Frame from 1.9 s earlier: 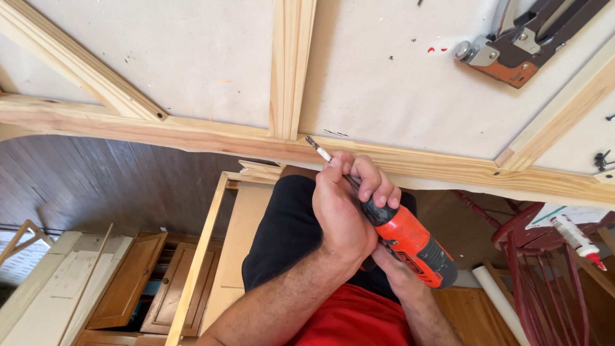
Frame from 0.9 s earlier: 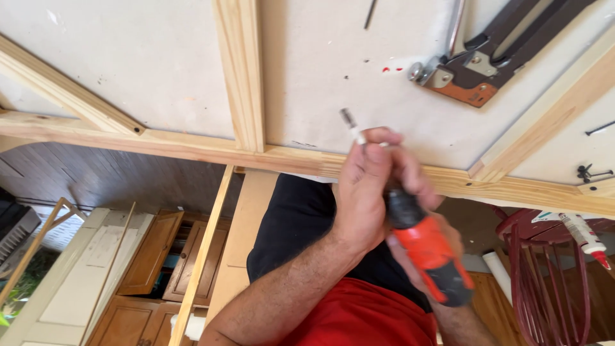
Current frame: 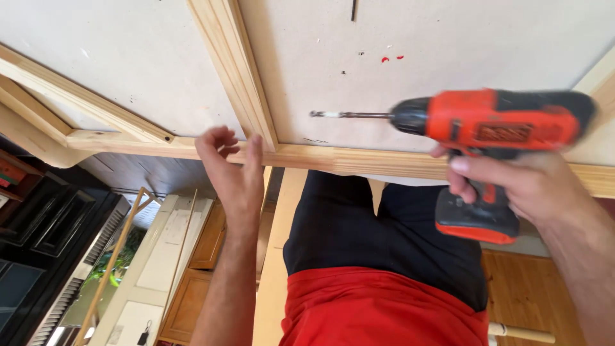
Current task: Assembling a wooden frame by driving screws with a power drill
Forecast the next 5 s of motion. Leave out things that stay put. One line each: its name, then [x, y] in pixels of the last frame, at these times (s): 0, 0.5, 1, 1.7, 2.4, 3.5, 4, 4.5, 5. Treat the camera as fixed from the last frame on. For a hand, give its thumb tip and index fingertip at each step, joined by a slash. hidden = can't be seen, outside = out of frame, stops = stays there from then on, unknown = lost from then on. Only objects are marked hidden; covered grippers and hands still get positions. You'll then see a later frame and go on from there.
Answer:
orange and black cordless drill: [490, 123] [412, 149] [396, 146] [392, 138] [390, 155] [385, 165] stops
large drill bit with white tape: [348, 114] [312, 137] [303, 135] [293, 138] [293, 142] stops
left hand: [257, 135]/[231, 128] [274, 154]/[246, 128] [243, 150]/[226, 140] [254, 157]/[242, 137] stops
right hand: [457, 164]/[439, 150] [390, 180]/[379, 178] [377, 175]/[368, 173] [373, 170]/[367, 166] [373, 182]/[362, 182] [364, 190]/[356, 189] stops

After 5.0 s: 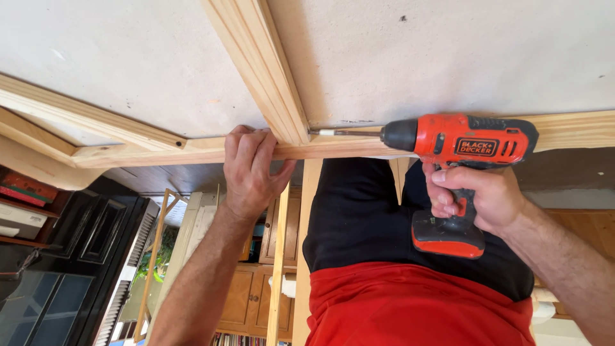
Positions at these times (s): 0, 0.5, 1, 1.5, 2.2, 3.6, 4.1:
orange and black cordless drill: [463, 138] [468, 133] [467, 129] outside outside outside outside
large drill bit with white tape: [345, 133] [345, 131] [344, 130] [474, 109] [513, 95] outside outside
left hand: [293, 148]/[276, 135] [288, 147]/[275, 135] [292, 150]/[274, 135] [314, 149]/[266, 125] [527, 134]/[544, 92] outside outside
right hand: [438, 176]/[430, 175] [442, 170]/[431, 170] [439, 165]/[426, 170] [606, 177]/[565, 172] outside outside outside

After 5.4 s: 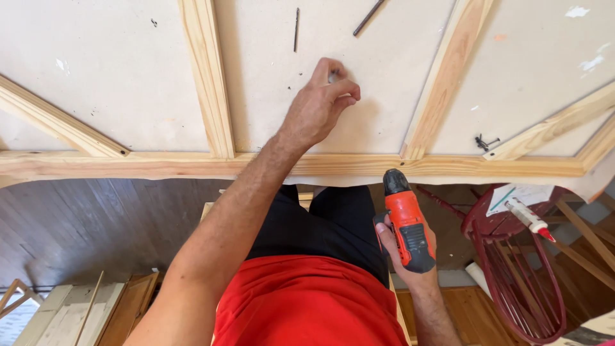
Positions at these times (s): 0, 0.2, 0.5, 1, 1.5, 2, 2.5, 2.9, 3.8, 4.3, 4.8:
orange and black cordless drill: [408, 221] [410, 224] [385, 235] [375, 244] [365, 249] [370, 230] [360, 231] [354, 232] [421, 181] [417, 139] [393, 152]
short screwdriver bit: hidden hidden [380, 169] [359, 190] hidden hidden hidden [332, 164] [399, 125] [347, 114] [322, 130]
black screw: [332, 77] [352, 69] [352, 69] [352, 69] [352, 69] [352, 69] [352, 69] [352, 69] [342, 91] [336, 101] [294, 117]
left hand: [353, 100]/[352, 99] [346, 106]/[348, 104] [375, 148]/[386, 141] [353, 166]/[365, 160] [344, 177]/[353, 173] [328, 162]/[336, 158] [340, 158]/[343, 153] [360, 164]/[354, 154] [357, 56]/[359, 49] [327, 108]/[329, 104] [306, 123]/[306, 120]
right hand: [382, 227]/[389, 222] [380, 229]/[390, 222] [360, 223]/[378, 220] [350, 228]/[366, 231] [340, 234]/[362, 230] [348, 224]/[377, 230] [346, 226]/[357, 208] [349, 228]/[362, 204] [403, 190]/[413, 184] [395, 161]/[381, 150] [371, 170]/[374, 170]

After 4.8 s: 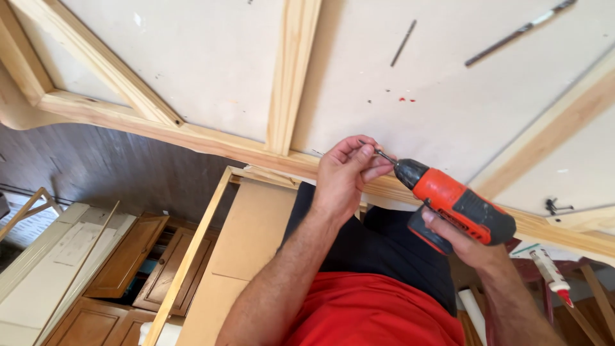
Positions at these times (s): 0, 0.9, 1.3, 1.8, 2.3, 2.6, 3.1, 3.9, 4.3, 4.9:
orange and black cordless drill: [456, 204] [393, 138] [387, 135] [379, 133] [377, 131] [373, 130] [373, 119] [362, 114] [358, 107] [349, 109]
short screwdriver bit: [385, 157] [328, 141] [323, 142] [316, 144] [315, 143] [312, 141] [311, 138] [304, 138] [303, 137] [297, 141]
black screw: [368, 146] [312, 139] [308, 141] [303, 142] [300, 142] [299, 140] [300, 138] [294, 139] stops
left hand: [372, 147]/[373, 143] [317, 147]/[322, 132] [312, 151]/[317, 135] [309, 150]/[314, 137] [309, 149]/[313, 138] [309, 150]/[313, 137] [311, 157]/[274, 123] [305, 154]/[271, 121] [278, 167]/[262, 140] [274, 168]/[261, 143]
right hand: [427, 215]/[429, 215] [380, 165]/[368, 167] [374, 163]/[363, 166] [366, 160]/[356, 165] [364, 160]/[354, 165] [360, 159]/[350, 163] [364, 151]/[354, 155] [355, 147]/[349, 156] [351, 140]/[350, 150] [344, 141]/[342, 152]

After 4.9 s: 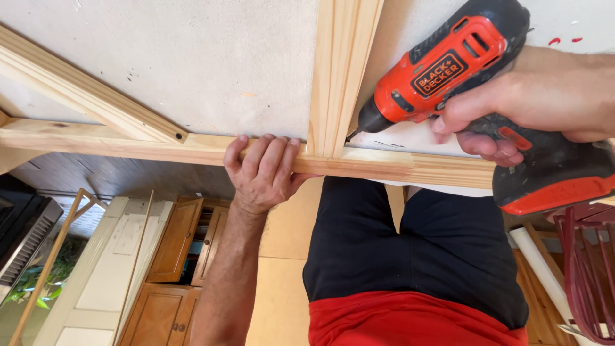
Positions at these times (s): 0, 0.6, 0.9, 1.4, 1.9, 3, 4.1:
orange and black cordless drill: [442, 67] [439, 78] [436, 82] [434, 89] [429, 90] [508, 139] [586, 116]
short screwdriver bit: [354, 135] [352, 137] [350, 138] [348, 139] hidden [390, 158] outside
left hand: [319, 173]/[295, 140] [316, 173]/[294, 141] [316, 173]/[293, 143] [314, 171]/[293, 143] [316, 171]/[293, 144] [339, 169]/[288, 141] [295, 193]/[292, 205]
right hand: [438, 125]/[432, 142] [436, 137]/[428, 143] [437, 142]/[441, 151] [422, 146]/[462, 161] [426, 146]/[416, 157] [492, 199]/[459, 191] [598, 178]/[593, 148]

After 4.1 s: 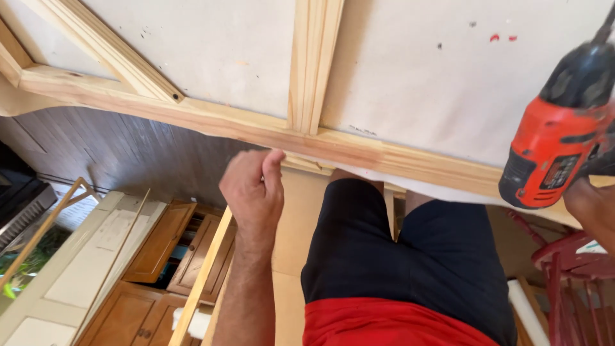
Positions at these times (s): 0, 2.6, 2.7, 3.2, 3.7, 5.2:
orange and black cordless drill: [557, 135] hidden hidden outside stops
short screwdriver bit: [606, 24] hidden hidden hidden hidden outside
left hand: [280, 153]/[277, 170] [270, 92]/[268, 89] [270, 99]/[269, 90] [265, 102]/[267, 94] [294, 116]/[278, 84] outside
right hand: [564, 186]/[558, 155] [461, 171]/[441, 147] [436, 129]/[418, 103] [367, 120]/[378, 96] outside outside

